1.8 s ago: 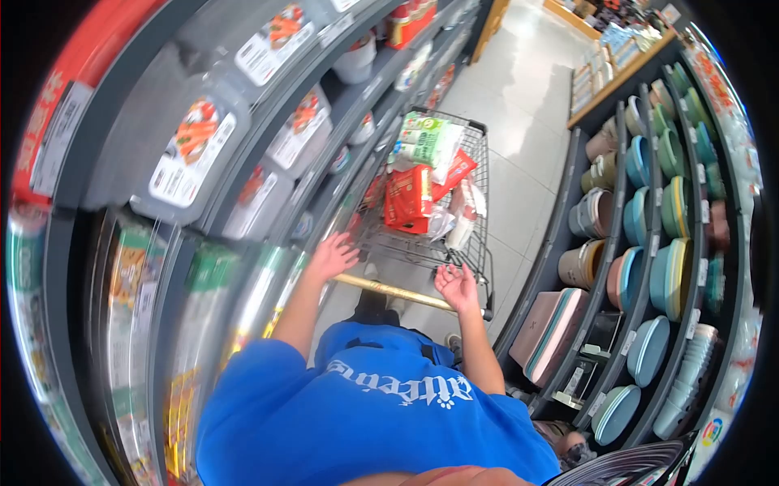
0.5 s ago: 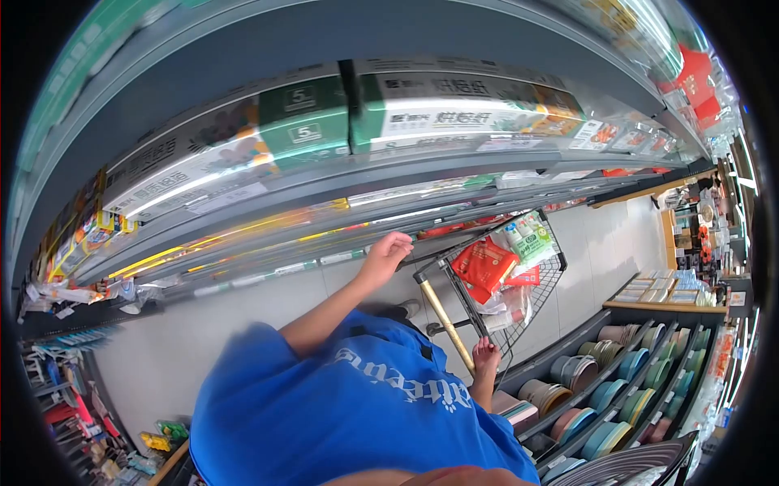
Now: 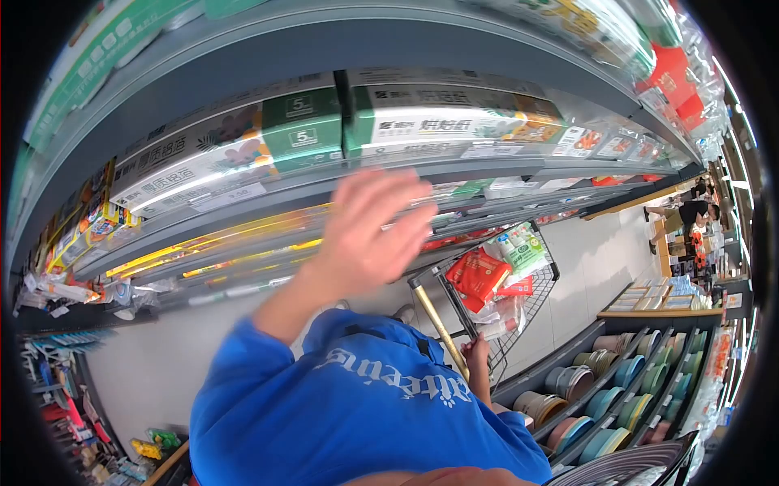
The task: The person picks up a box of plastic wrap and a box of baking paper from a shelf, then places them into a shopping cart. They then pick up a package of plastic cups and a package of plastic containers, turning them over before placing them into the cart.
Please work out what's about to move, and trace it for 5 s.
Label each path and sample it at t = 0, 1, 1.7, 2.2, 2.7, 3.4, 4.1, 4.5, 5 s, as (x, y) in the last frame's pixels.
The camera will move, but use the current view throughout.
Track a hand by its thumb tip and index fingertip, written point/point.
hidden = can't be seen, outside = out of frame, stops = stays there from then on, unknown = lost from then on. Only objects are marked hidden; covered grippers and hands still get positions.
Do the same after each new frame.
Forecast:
wire shopping cart with gold handle: (487, 295) (497, 298) (517, 303) (517, 303) (509, 300) (504, 294) (534, 281) (541, 279) (544, 273)
white and green baking paper box: (460, 126) (448, 109) (458, 323) (483, 296) (528, 254) stops
left hand: (419, 229)/(427, 209) (429, 155)/(448, 103) (456, 303)/(479, 294) (465, 289)/(478, 263) (420, 320)/(437, 296) (430, 306)/(449, 278) (493, 263)/(482, 254) (497, 255)/(480, 244) (495, 251)/(482, 239)
right hand: (481, 332)/(474, 341) (482, 327)/(467, 335) (519, 338)/(504, 325) (507, 319)/(502, 312) (475, 296)/(472, 295) (489, 385)/(489, 392) (530, 354)/(534, 353) (530, 346)/(534, 347) (542, 342)/(543, 342)

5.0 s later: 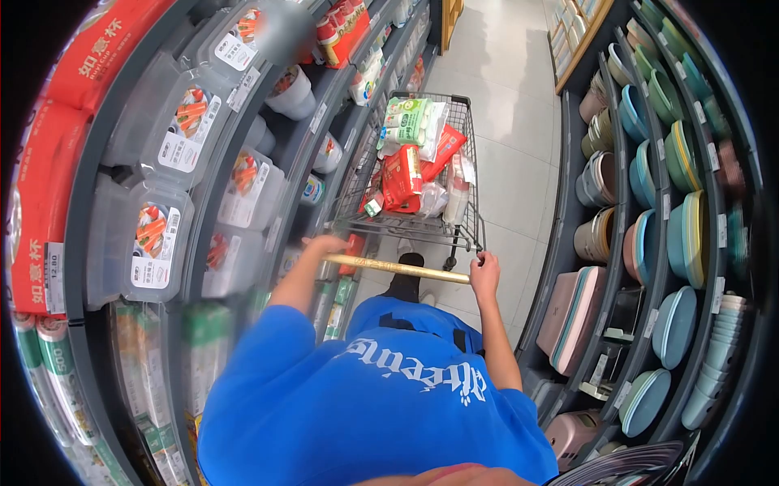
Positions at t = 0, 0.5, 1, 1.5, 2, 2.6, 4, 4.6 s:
wire shopping cart with gold handle: (414, 185) (414, 178) (419, 179) (423, 177) (426, 176) (432, 167) (440, 121) (441, 90)
clear pack of plastic containers: hidden hidden hidden hidden (336, 153) (384, 123) (419, 150) (419, 150)
left hand: (346, 243)/(334, 241) (335, 206)/(327, 207) (321, 190)/(306, 190) (316, 191)/(308, 189) (351, 168)/(352, 167) (381, 146)/(382, 142) (396, 132)/(394, 135) (404, 107)/(400, 111)
right hand: (475, 261)/(479, 257) (474, 253)/(480, 248) (481, 236)/(486, 236) (484, 235)/(488, 236) (487, 232)/(489, 234) (489, 226)/(490, 228) (510, 167)/(512, 170) (511, 132)/(513, 138)

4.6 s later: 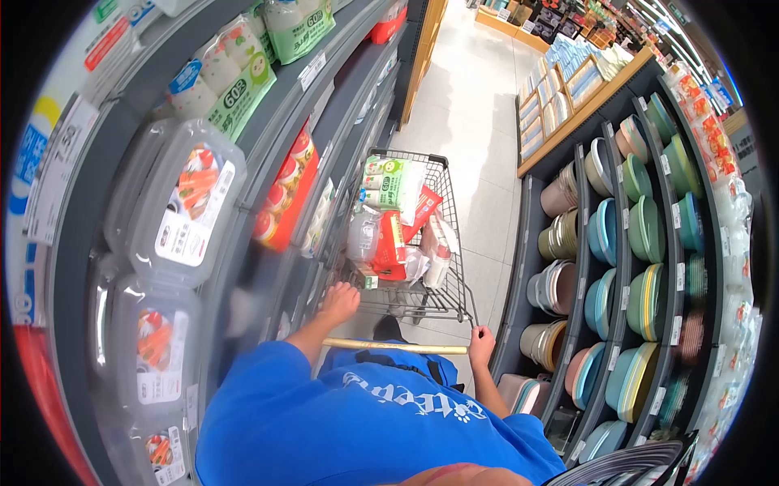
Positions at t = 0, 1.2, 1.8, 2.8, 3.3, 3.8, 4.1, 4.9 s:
wire shopping cart with gold handle: (402, 249) (417, 195) (423, 162) (434, 127) (437, 127) (446, 125) stops
red pack of disposable cups: (388, 245) (388, 245) (388, 245) (388, 245) (388, 245) (428, 124) (429, 126) (481, 86)
left hand: (359, 296)/(353, 296) (382, 241)/(371, 232) (396, 194)/(384, 188) (402, 136)/(401, 132) (420, 118)/(414, 121) (447, 135)/(435, 142) (446, 139)/(438, 144) (499, 85)/(493, 93)
right hand: (475, 329)/(475, 332) (487, 258)/(487, 261) (495, 210)/(497, 215) (502, 157)/(504, 163) (500, 159)/(501, 163) (505, 153)/(506, 155) (509, 153)/(510, 155) (510, 148)/(518, 137)

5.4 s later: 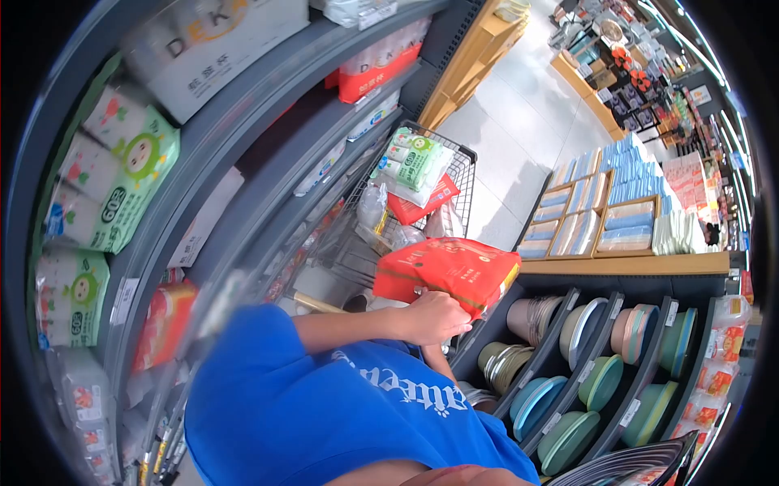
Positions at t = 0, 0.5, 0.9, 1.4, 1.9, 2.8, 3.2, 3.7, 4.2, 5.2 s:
wire shopping cart with gold handle: (396, 225) (380, 238) (380, 238) (380, 238) (382, 242) (397, 235) (394, 229) (398, 231) (388, 248) (349, 306)
red pack of disposable cups: (447, 276) (348, 263) (279, 282) (233, 238) (217, 239) (208, 232) stops
left hand: (467, 329)/(452, 324) (286, 296)/(236, 244) (245, 314)/(222, 289) (200, 282)/(179, 276) (184, 264)/(170, 266) (347, 294)/(354, 286) (349, 299)/(349, 284) (351, 294)/(341, 277) (341, 309)/(331, 296) (291, 362)/(283, 360)
right hand: (431, 297)/(433, 290) (371, 278)/(348, 288) (256, 301)/(246, 317) (246, 312)/(242, 309) (343, 338)/(345, 316) (341, 325)/(349, 318) (394, 315)/(401, 313) (402, 317)/(417, 306) (398, 342)/(404, 344) (355, 390)/(355, 396)

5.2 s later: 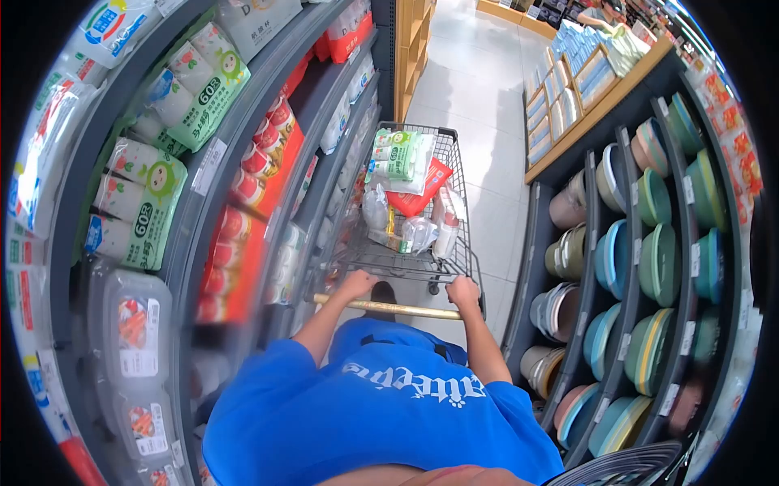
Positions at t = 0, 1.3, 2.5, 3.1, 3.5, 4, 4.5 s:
wire shopping cart with gold handle: (411, 219) (388, 306) (349, 385) (356, 411) (361, 431) (363, 449) (350, 467)
left hand: (380, 279)/(370, 287) (354, 359)/(347, 361) (332, 423)/(326, 418) (341, 442)/(331, 439) (344, 456)/(336, 453) (347, 469)/(340, 467) (336, 481)/(333, 478)
right hand: (453, 285)/(455, 294) (415, 364)/(423, 367) (376, 430)/(384, 429) (379, 442)/(388, 441) (379, 456)/(387, 455) (380, 470)/(387, 469) (369, 482)/(375, 484)

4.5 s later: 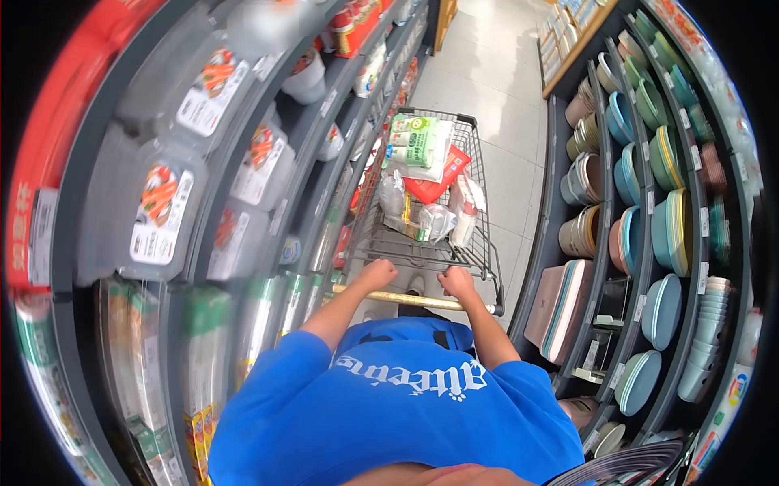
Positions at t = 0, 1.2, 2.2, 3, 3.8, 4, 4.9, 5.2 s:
wire shopping cart with gold handle: (426, 209) (363, 334) (383, 282) (361, 321) (324, 388) (324, 388) (324, 388) (340, 358)
yellow roll of plastic wrap: (407, 210) (407, 210) (375, 262) (356, 303) (286, 434) (273, 432) hidden hidden
left hand: (396, 273)/(390, 276) (332, 378)/(329, 380) (330, 383)/(329, 385) (328, 380)/(325, 383) (273, 439)/(278, 434) (267, 436)/(262, 434) (248, 427)/(242, 425) (248, 426)/(241, 422)
right hand: (440, 275)/(446, 287) (367, 385)/(367, 381) (368, 271)/(381, 267) (361, 312)/(374, 304) (286, 428)/(286, 419) (280, 428)/(268, 418) (299, 403)/(293, 391) (374, 404)/(371, 384)

